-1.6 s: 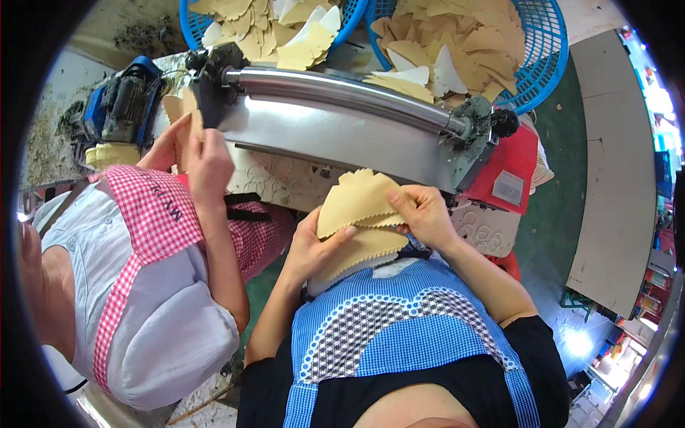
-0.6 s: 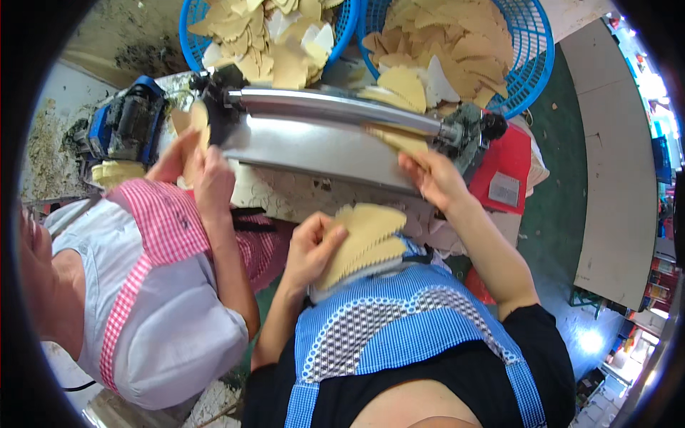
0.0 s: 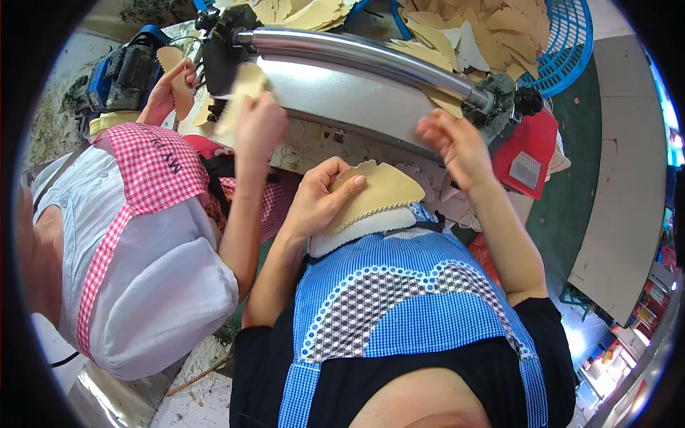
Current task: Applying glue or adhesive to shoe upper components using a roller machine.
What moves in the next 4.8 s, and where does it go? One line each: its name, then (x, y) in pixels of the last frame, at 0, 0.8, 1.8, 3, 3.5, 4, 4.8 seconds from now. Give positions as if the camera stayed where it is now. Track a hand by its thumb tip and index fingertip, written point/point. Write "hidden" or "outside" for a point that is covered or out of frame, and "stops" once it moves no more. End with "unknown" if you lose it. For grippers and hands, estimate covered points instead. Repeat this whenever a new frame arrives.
stack of tan serrated shoe pieces: (371, 198) (375, 209) (368, 207) (373, 196) (377, 203) (310, 166) (326, 187)
tan serrated shoe piece: hidden (374, 169) (407, 164) hidden hidden hidden hidden
tan serrated shoe piece: hidden hidden hidden (408, 128) (427, 55) (427, 55) hidden
white-backed shoe piece: hidden hidden hidden (428, 33) (428, 33) (428, 33) (452, 24)
left hand: (362, 183)/(355, 184) (373, 198)/(360, 169) (353, 182)/(351, 179) (362, 200)/(351, 159) (364, 210)/(364, 170) (310, 173)/(312, 158) (326, 197)/(319, 184)
right hand: (439, 118)/(428, 117) (410, 164)/(417, 178) (430, 149)/(422, 159) (437, 142)/(428, 152) (399, 210)/(393, 205) (485, 17)/(478, 24) (477, 23)/(474, 24)

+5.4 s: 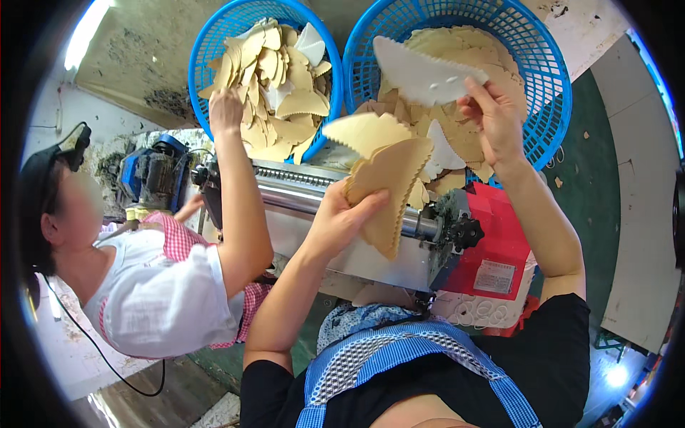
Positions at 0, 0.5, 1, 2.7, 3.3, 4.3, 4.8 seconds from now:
stack of tan serrated shoe pieces: (385, 187) (404, 196) (305, 221) (291, 281) (278, 284) (289, 279) (291, 276)
white-backed shoe piece: (426, 75) (378, 155) hidden hidden hidden hidden hidden
white-backed shoe piece: hidden hidden hidden hidden (388, 169) (391, 146) (397, 152)
left hand: (388, 194)/(392, 185) (397, 213)/(410, 192) (306, 234)/(303, 213) (292, 288)/(289, 273) (280, 292)/(275, 274) (290, 286)/(284, 269) (288, 282)/(282, 267)
right hand: (469, 84)/(462, 84) (426, 156)/(418, 139) (483, 65)/(493, 61) (389, 193)/(389, 178) (477, 41)/(486, 28) (401, 134)/(398, 127) (441, 143)/(435, 121)

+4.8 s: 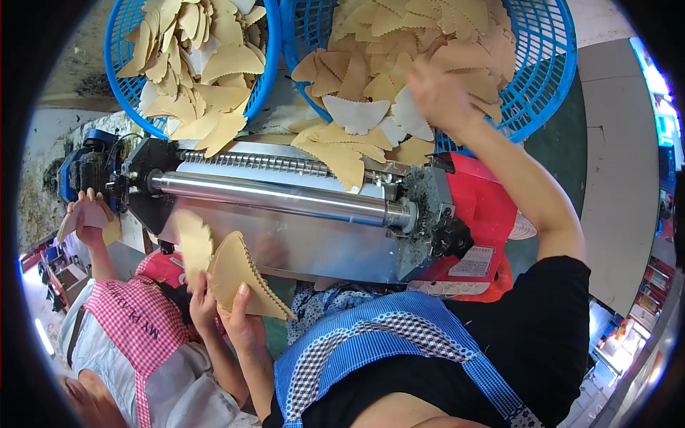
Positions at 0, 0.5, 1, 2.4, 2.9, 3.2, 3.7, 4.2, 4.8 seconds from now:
white-backed shoe piece: (410, 116) (428, 93) hidden hidden hidden hidden hidden hidden hidden
white-backed shoe piece: hidden hidden (398, 128) (398, 128) (398, 128) (411, 129) (398, 70) hidden hidden
bunch of tan shoe pieces: (340, 150) (340, 150) (340, 150) (340, 150) (340, 150) (340, 150) (340, 150) (351, 131) (357, 143)
right hand: (413, 100)/(406, 74) (421, 125)/(397, 103) (517, 38)/(529, 30) (365, 132)/(361, 118) (402, 137)/(390, 117) (411, 139)/(398, 122) (415, 94)/(414, 83) (369, 123)/(373, 118) (364, 138)/(360, 139)

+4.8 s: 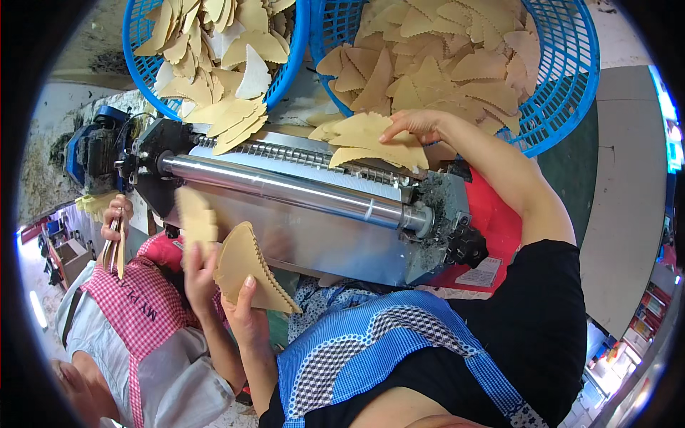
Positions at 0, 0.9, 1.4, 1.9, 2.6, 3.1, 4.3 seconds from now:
stack of tan serrated shoe pieces: (249, 270) (254, 270) (256, 264) (255, 270) (302, 304) (314, 321) (288, 317)
left hand: (249, 279)/(239, 256) (252, 280)/(244, 257) (255, 275)/(245, 249) (255, 279)/(243, 256) (288, 297)/(292, 294) (301, 316)/(301, 299) (274, 304)/(282, 299)
right hand: (380, 138)/(376, 138) (384, 157)/(378, 145) (385, 157)/(372, 137) (496, 95)/(512, 81) (241, 216)/(254, 169) (322, 174)/(341, 164) (253, 229)/(260, 205)

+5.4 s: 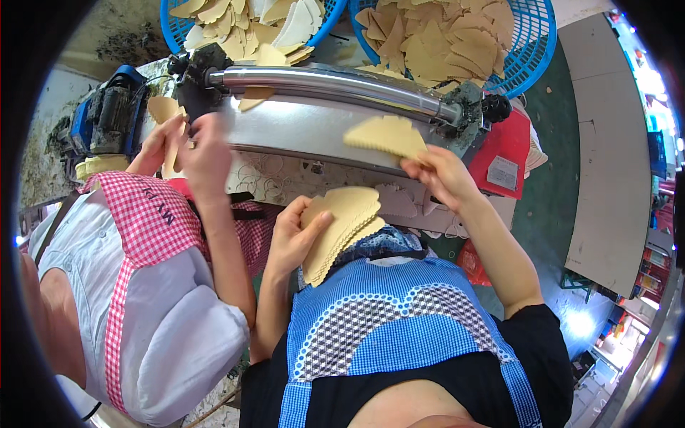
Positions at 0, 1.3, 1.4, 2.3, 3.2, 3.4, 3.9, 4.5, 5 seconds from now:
stack of white-backed shoe pieces: (395, 200) (395, 200) (395, 200) (395, 200) (395, 200) (393, 201) (389, 202) (386, 202) (381, 209)
tan serrated shoe piece: hidden (351, 206) (357, 191) hidden hidden hidden hidden hidden hidden
tan serrated shoe piece: hidden hidden hidden hidden (395, 118) (393, 76) hidden hidden hidden
left hand: (331, 217)/(330, 206) (349, 199)/(345, 202) (349, 204)/(344, 200) (339, 210)/(332, 199) (335, 206)/(333, 208) (332, 209)/(329, 209) (332, 193)/(333, 196) (367, 213)/(359, 193) (360, 220)/(354, 201)
right hand: (414, 149)/(404, 152) (374, 183)/(372, 184) (382, 180)/(386, 188) (395, 168)/(389, 170) (414, 128)/(403, 128) (377, 182)/(372, 186) (374, 199)/(377, 210) (406, 211)/(418, 198) (397, 221)/(399, 205)

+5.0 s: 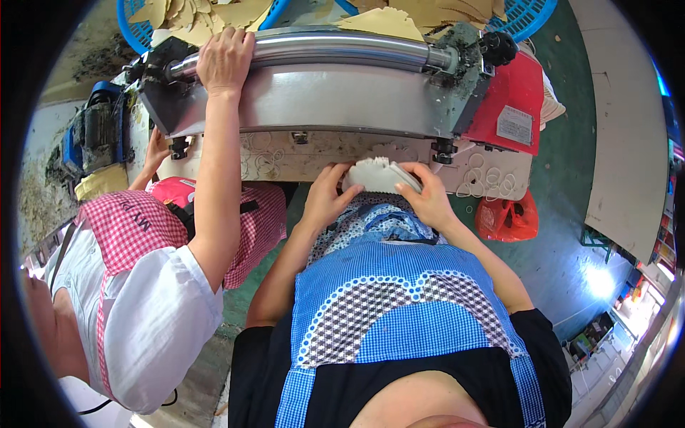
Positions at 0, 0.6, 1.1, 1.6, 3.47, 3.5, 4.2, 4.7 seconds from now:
stack of white-backed shoe pieces: (378, 175) (368, 189) (359, 206) (357, 205) (359, 188) (359, 191) (331, 193) (356, 253)
small bunch of tan shoe pieces: (380, 24) (380, 24) (380, 24) (380, 24) (387, 41) (386, 45) hidden hidden
tan serrated shoe piece: hidden hidden hidden hidden hidden hidden (324, 161) (347, 195)
left hand: (359, 188)/(350, 168) (368, 202)/(361, 186) (344, 232)/(343, 176) (351, 223)/(349, 187) (351, 218)/(342, 197) (354, 218)/(343, 198) (330, 208)/(318, 182) (341, 240)/(346, 218)
right hand: (399, 186)/(400, 168) (384, 136)/(354, 161) (412, 208)/(386, 189) (409, 180)/(393, 166) (393, 25)/(400, 24) (389, 34)/(394, 31) outside (385, 183)/(389, 177)

